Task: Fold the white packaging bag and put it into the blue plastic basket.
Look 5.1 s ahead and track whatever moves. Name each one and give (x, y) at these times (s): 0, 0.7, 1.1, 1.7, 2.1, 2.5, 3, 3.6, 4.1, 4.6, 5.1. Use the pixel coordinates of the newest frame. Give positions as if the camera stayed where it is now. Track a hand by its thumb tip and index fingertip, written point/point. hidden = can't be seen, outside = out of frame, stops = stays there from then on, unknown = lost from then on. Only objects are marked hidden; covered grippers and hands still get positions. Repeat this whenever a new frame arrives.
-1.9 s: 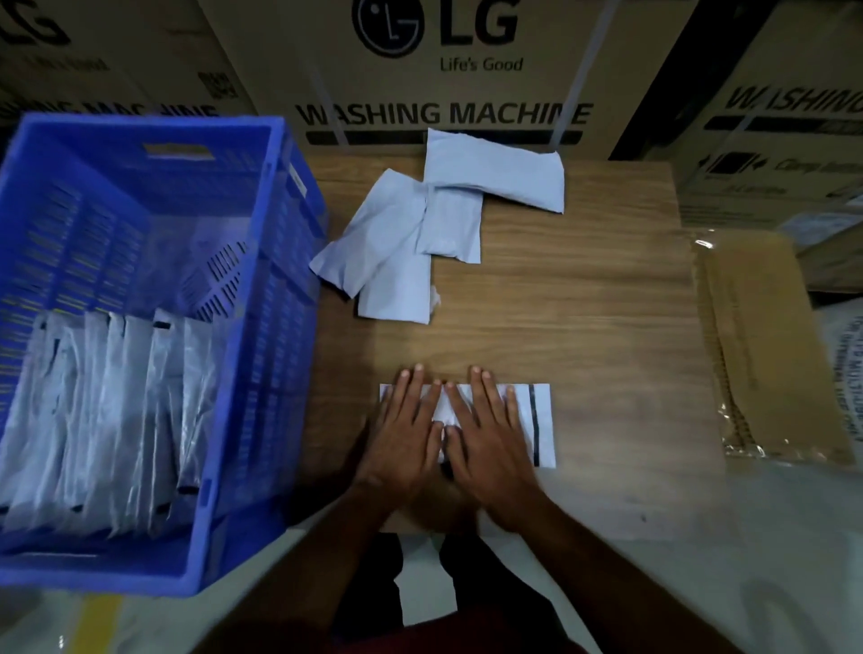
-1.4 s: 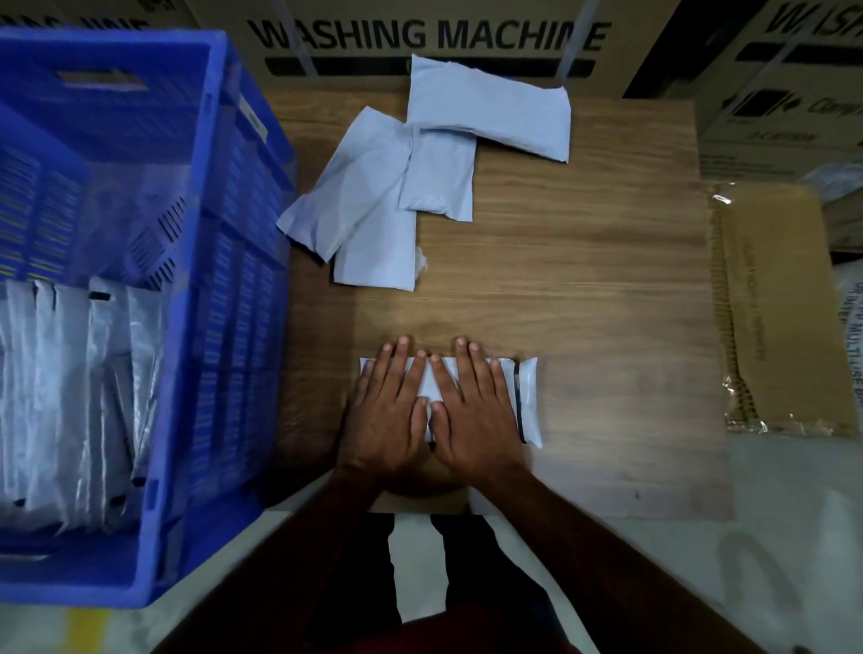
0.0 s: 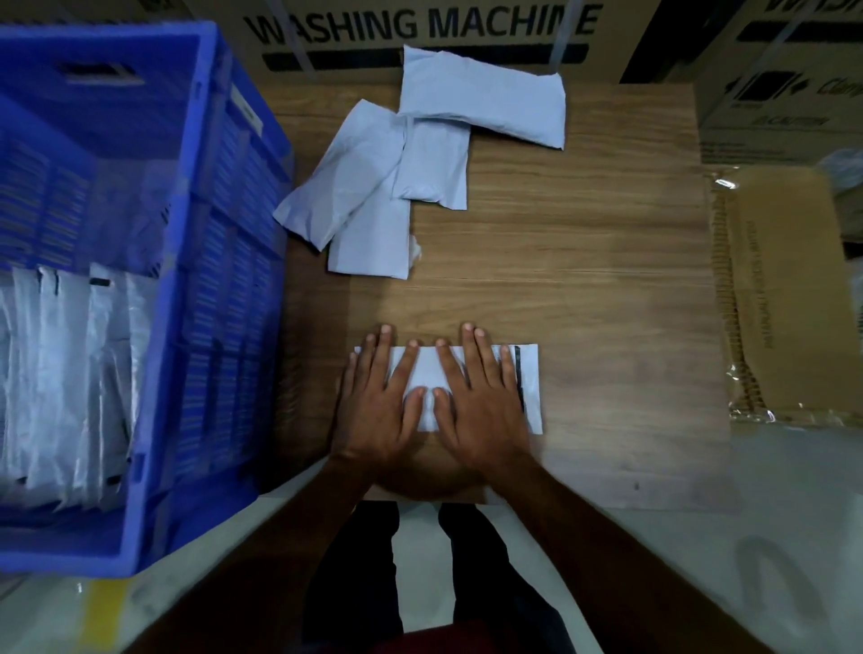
white packaging bag: (445, 387) (449, 377) (438, 402) (446, 392) (445, 390) (445, 391) (429, 373) (374, 305) (159, 343) (5, 394) (181, 386)
left hand: (414, 388)/(407, 342) (408, 428)/(422, 344) (391, 378)/(371, 332) (398, 379)/(396, 335) (433, 386)/(422, 340) (423, 381)/(409, 336) (382, 404)/(373, 353) (196, 348)/(201, 267) (83, 345)/(120, 300) (123, 381)/(144, 356) (32, 399)/(98, 362)
right hand: (442, 388)/(449, 340) (455, 400)/(459, 352) (493, 382)/(470, 320) (423, 390)/(421, 338) (468, 384)/(484, 331) (443, 418)/(447, 350) (420, 390)/(385, 349) (360, 303)/(334, 235) (139, 328)/(133, 247) outside/(10, 290) (151, 367)/(191, 326)

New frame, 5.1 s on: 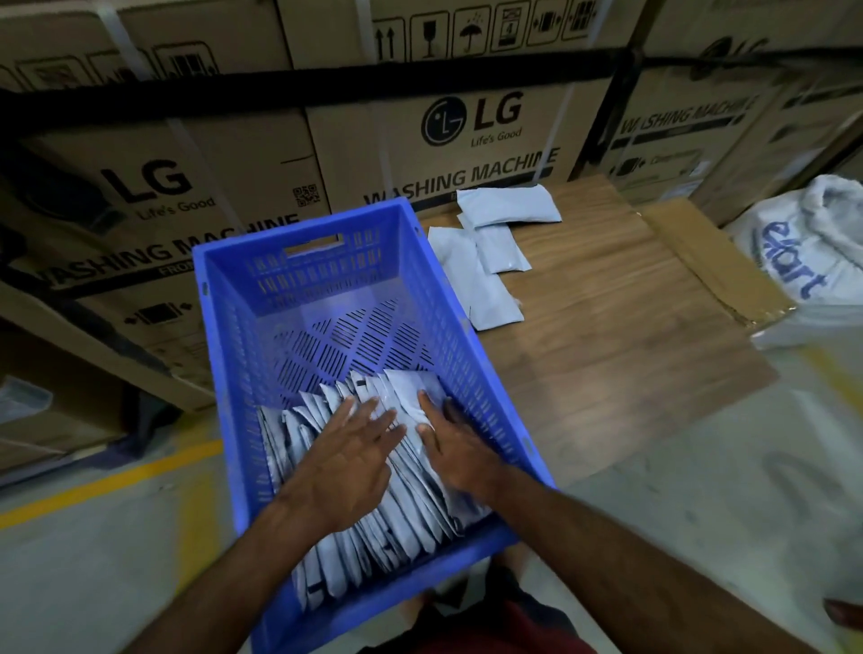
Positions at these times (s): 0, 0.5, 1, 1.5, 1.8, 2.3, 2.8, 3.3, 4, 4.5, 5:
white packaging bag: (508, 205) (508, 205) (508, 205) (508, 205) (508, 205) (508, 205) (510, 206) (531, 240) (575, 379) stops
left hand: (384, 465)/(394, 433) (287, 455)/(303, 421) (290, 450)/(306, 419) (321, 440)/(328, 403) (406, 383)/(406, 340) (540, 298)/(521, 264) (525, 248)/(504, 226) (543, 247)/(525, 217) (578, 370)/(555, 351) (576, 372)/(552, 348) (599, 367)/(579, 341)
right hand: (420, 428)/(426, 392) (394, 424)/(419, 389) (354, 446)/(412, 391) (369, 442)/(408, 371) (449, 366)/(465, 304) (562, 300)/(558, 267) (526, 219)/(509, 184) (567, 249)/(542, 211) (600, 368)/(581, 337) (592, 370)/(574, 339) (616, 350)/(603, 324)

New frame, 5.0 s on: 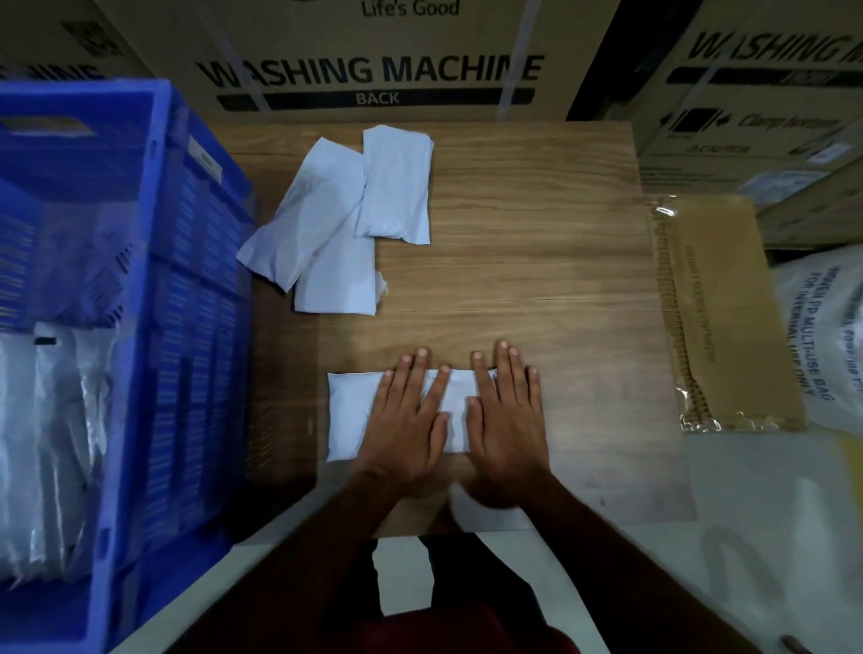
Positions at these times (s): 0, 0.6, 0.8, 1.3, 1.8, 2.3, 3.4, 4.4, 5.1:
white packaging bag: (431, 414) (418, 412) (417, 412) (426, 397) (418, 442) (429, 437) (429, 440) (398, 345) (97, 388)
left hand: (440, 412)/(437, 368) (391, 408)/(378, 360) (395, 414)/(375, 362) (396, 431)/(402, 362) (353, 416)/(355, 367) (391, 432)/(381, 385) (408, 432)/(388, 383) (299, 400)/(289, 319) (37, 412)/(73, 351)
right hand: (476, 399)/(484, 355) (421, 411)/(425, 363) (420, 413)/(424, 363) (441, 424)/(444, 370) (463, 417)/(448, 374) (413, 432)/(411, 383) (451, 476)/(428, 404) (395, 377)/(366, 300) (66, 425)/(68, 329)

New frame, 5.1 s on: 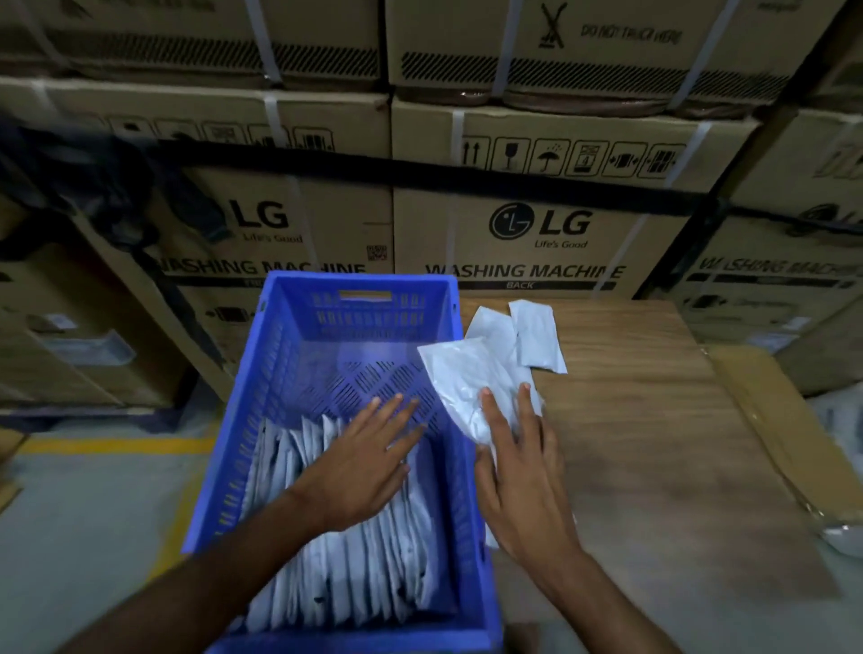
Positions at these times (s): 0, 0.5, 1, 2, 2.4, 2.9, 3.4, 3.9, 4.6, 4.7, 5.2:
white packaging bag: (494, 432) (412, 475) (415, 502) (401, 504) (403, 488) hidden hidden hidden hidden hidden hidden
small white packaging bag: (538, 336) (538, 336) (538, 336) (538, 336) (538, 336) (538, 336) (538, 336) (538, 336) (590, 502) stops
left hand: (404, 463)/(419, 424) (374, 501)/(388, 480) (351, 508)/(372, 483) (258, 474)/(290, 450) (283, 469)/(306, 431) (427, 427)/(426, 369) (557, 411)/(536, 365) (564, 391)/(535, 365) (566, 520)/(555, 484) (579, 511)/(565, 476) (583, 506)/(565, 471)
right hand: (486, 451)/(491, 393) (400, 486)/(420, 429) (416, 534)/(423, 486) (317, 512)/(411, 465) (321, 504)/(407, 448) (496, 416)/(531, 374) (571, 378)/(575, 350) (521, 353)/(535, 320) (625, 527)/(597, 480) (623, 512)/(605, 468) (602, 513)/(588, 472)

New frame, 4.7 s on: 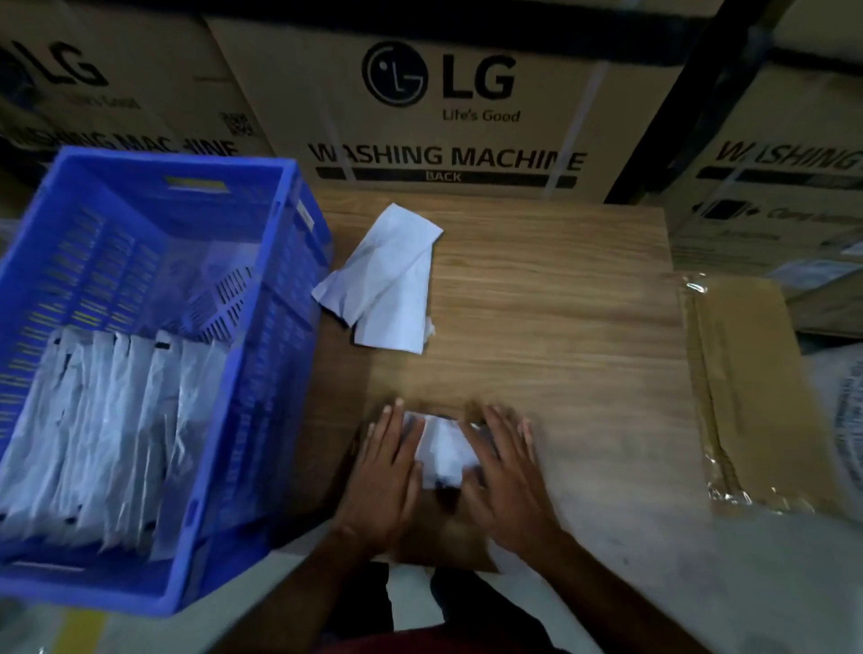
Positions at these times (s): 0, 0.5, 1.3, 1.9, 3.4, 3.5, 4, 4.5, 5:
small white packaging bag: (442, 452) (451, 454) (460, 455) (448, 454) (448, 446) (457, 446) (453, 449) (441, 381) (327, 363)
left hand: (415, 461)/(418, 420) (436, 453)/(433, 411) (460, 458)/(463, 417) (439, 455)/(435, 410) (430, 452)/(427, 408) (447, 459)/(444, 414) (426, 462)/(426, 412) (379, 454)/(387, 385) (187, 422)/(215, 355)
right hand: (466, 469)/(465, 418) (458, 463)/(460, 415) (490, 460)/(498, 422) (458, 460)/(464, 416) (452, 462)/(455, 411) (474, 459)/(482, 410) (459, 484)/(438, 428) (442, 436)/(435, 367) (310, 419)/(322, 340)

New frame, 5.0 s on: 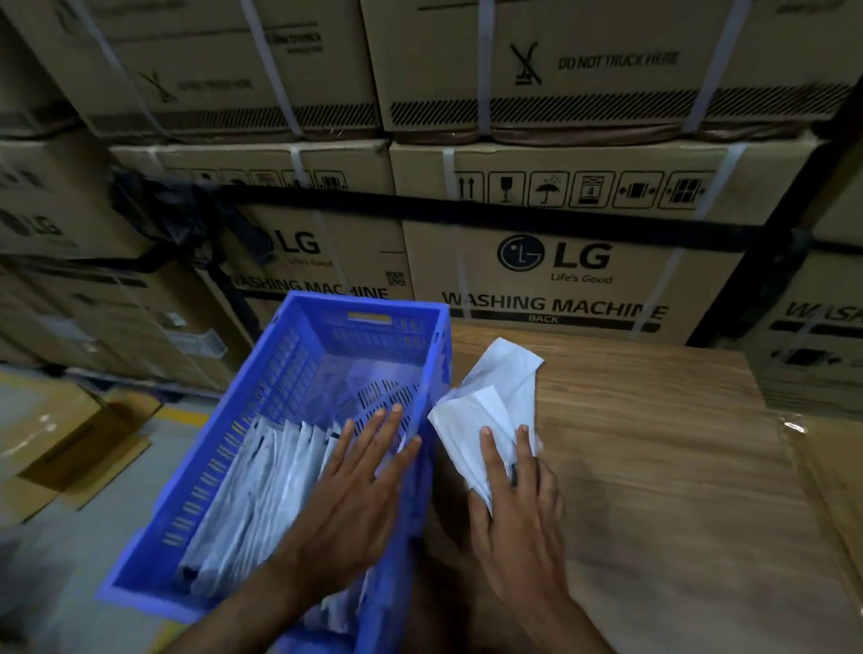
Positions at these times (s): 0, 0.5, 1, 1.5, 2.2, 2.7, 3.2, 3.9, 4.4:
small white packaging bag: (491, 456) (394, 463) (346, 482) (354, 491) (372, 531) (357, 531) (353, 548) hidden hidden
left hand: (391, 490)/(415, 439) (344, 513)/(381, 480) (340, 523)/(361, 506) (310, 525)/(343, 507) (264, 476)/(297, 460) (222, 453)/(258, 439) (225, 454)/(261, 440) (282, 449)/(308, 418) (460, 467)/(466, 419)
right hand: (476, 503)/(486, 437) (366, 497)/(409, 447) (315, 525)/(363, 464) (331, 515)/(373, 469) (341, 518)/(389, 483) (316, 487)/(377, 485) (286, 494)/(383, 511) (312, 456)/(376, 417) (509, 446)/(536, 421)

